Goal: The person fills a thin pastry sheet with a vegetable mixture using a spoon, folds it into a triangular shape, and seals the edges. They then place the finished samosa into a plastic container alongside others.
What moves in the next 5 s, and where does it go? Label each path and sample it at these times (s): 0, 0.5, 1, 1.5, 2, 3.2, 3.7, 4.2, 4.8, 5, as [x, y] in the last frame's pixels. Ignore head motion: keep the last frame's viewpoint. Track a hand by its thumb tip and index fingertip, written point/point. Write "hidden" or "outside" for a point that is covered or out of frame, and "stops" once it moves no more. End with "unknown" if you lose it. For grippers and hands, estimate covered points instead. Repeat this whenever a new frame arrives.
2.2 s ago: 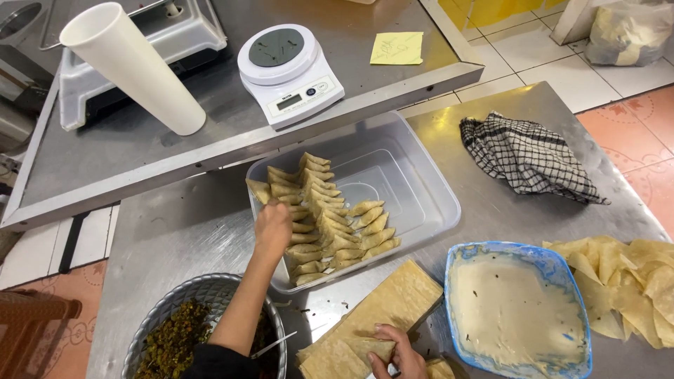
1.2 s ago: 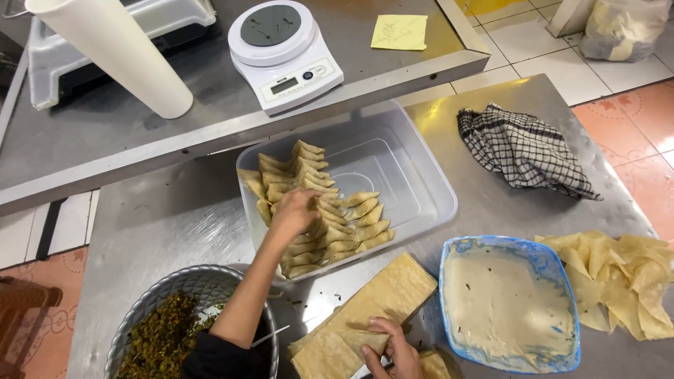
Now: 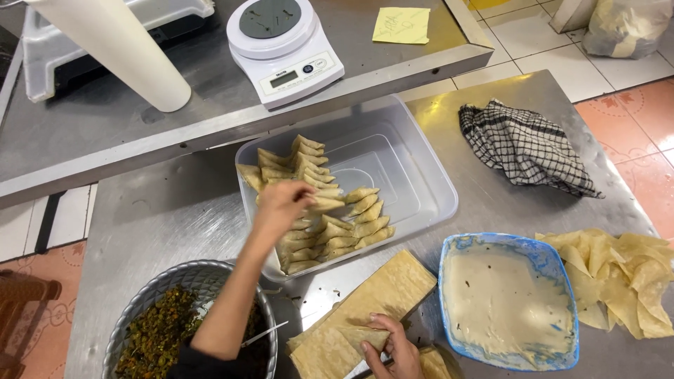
folded triangular samosa: [366, 340] [365, 339] [366, 340] [367, 340] [363, 342] [417, 256] [429, 316] [424, 315] stops
folded triangular samosa: [325, 202] [267, 226] [271, 230] [259, 232] stops
left hand: [312, 201]/[313, 195] [251, 219]/[253, 225] [256, 229]/[247, 229] [339, 226]/[336, 214] [332, 226]/[331, 220] [320, 223]/[324, 222] [326, 222]/[324, 220] [319, 219]/[323, 205] [322, 203]/[322, 192] [328, 189]/[307, 164]
right hand: [364, 341]/[371, 317] [366, 342]/[371, 318] [366, 343]/[371, 318] [367, 342]/[371, 318] [364, 344]/[368, 319] [413, 269]/[426, 232] [423, 328]/[444, 297] [420, 327]/[440, 298] stops

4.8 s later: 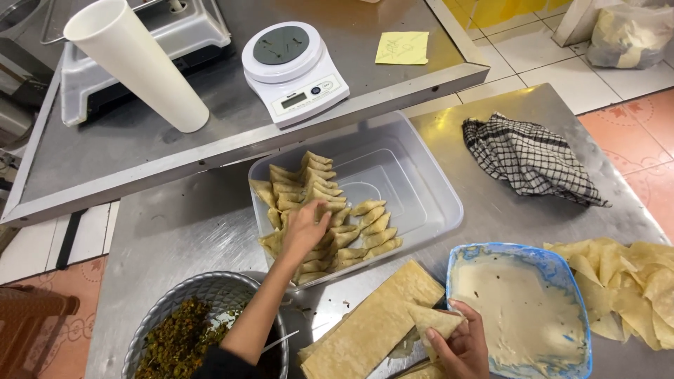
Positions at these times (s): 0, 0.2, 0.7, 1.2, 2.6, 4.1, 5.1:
folded triangular samosa: [271, 243] [271, 243] [271, 243] [271, 243] [271, 243] [285, 251] [275, 245]
left hand: [331, 214]/[331, 204] [337, 201]/[316, 177] [325, 206]/[325, 194] [322, 181]/[311, 173] [317, 231]/[333, 236] [290, 230]/[294, 218] [253, 248]/[256, 252]

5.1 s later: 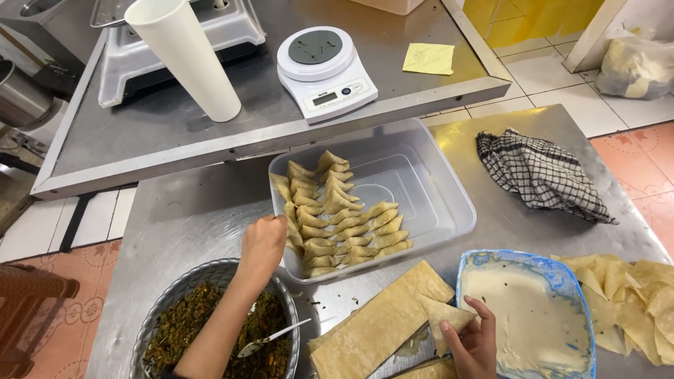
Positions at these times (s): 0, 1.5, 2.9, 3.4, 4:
folded triangular samosa: [444, 318] [340, 220] [368, 328] [355, 320] [366, 342]
left hand: [271, 235]/[274, 238] [338, 229]/[340, 206] [363, 344]/[366, 335] [346, 326]/[353, 321] [374, 355]/[373, 332]
right hand: [445, 324]/[465, 300] [412, 353]/[403, 338] [409, 344]/[389, 320] [388, 378]/[386, 352] [393, 338]/[411, 302]

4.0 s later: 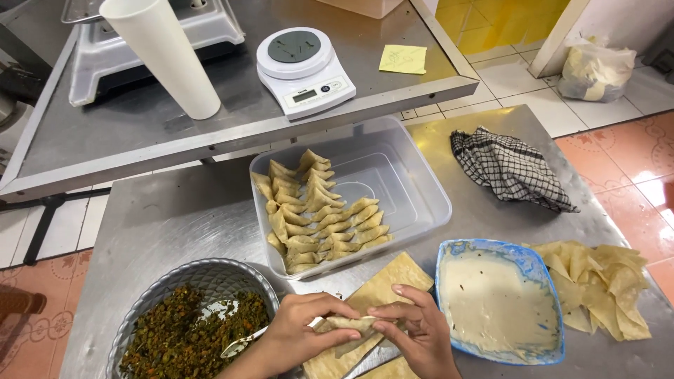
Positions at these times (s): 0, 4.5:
folded triangular samosa: [352, 327] [289, 165]
folded triangular samosa: [278, 225] [294, 213]
left hand: [359, 338]/[357, 316] [275, 224]/[285, 217]

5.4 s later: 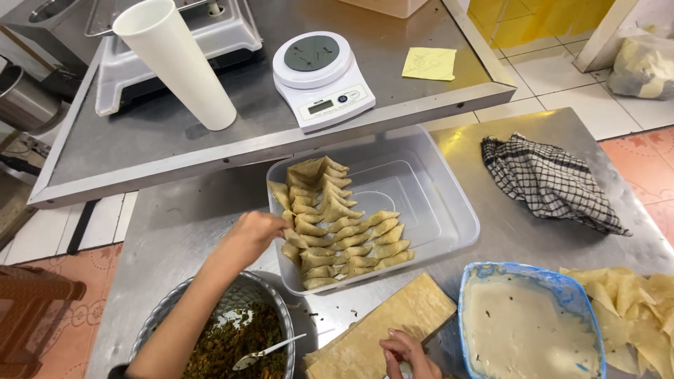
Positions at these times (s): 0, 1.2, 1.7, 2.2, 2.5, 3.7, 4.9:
folded triangular samosa: [294, 238] [389, 319] [391, 318] stops
folded triangular samosa: [278, 193] [280, 192] [272, 194] [267, 206] [265, 208] [278, 176] [278, 186]
left hand: [279, 237]/[287, 237] [266, 186]/[271, 180] [255, 201]/[269, 186] [256, 207]/[258, 206] [264, 211]/[247, 191] [270, 190]/[279, 165] [269, 219]/[275, 221]
right hand: [388, 348]/[390, 331] [395, 320]/[412, 296] stops

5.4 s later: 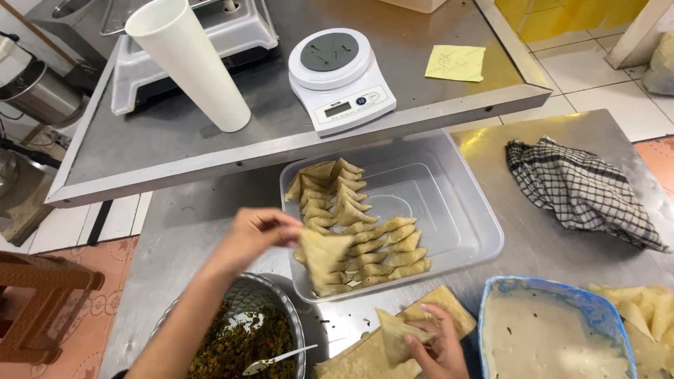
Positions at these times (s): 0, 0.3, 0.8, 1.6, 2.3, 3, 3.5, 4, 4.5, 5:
folded triangular samosa: [399, 335] [391, 346] [406, 340] [404, 333] [407, 332] [405, 333] [413, 359] [409, 344] [405, 336] [406, 329]
folded triangular samosa: [323, 253] [388, 316] [381, 328] [292, 185] [299, 190] [300, 205] [300, 205] [300, 205] hidden hidden
folded triangular samosa: [300, 256] [300, 256] [300, 256] [300, 256] [300, 256] [305, 255] [406, 328] [386, 346] [294, 197] [299, 202]
left hand: [298, 231]/[303, 229] [359, 309]/[359, 306] [378, 353]/[394, 295] [291, 190]/[284, 191] [287, 200]/[292, 204] [289, 263]/[291, 264] [393, 361]/[385, 346] [381, 359]/[384, 343] [295, 207]/[289, 204] [301, 211]/[289, 206]
right hand: [408, 334]/[419, 307] [405, 329]/[417, 299] [388, 352]/[407, 309] [416, 324]/[423, 302] [419, 322]/[426, 301] [417, 327]/[425, 303] [405, 348]/[421, 306] [384, 361]/[410, 307] [398, 340]/[416, 301] [399, 335]/[416, 298]

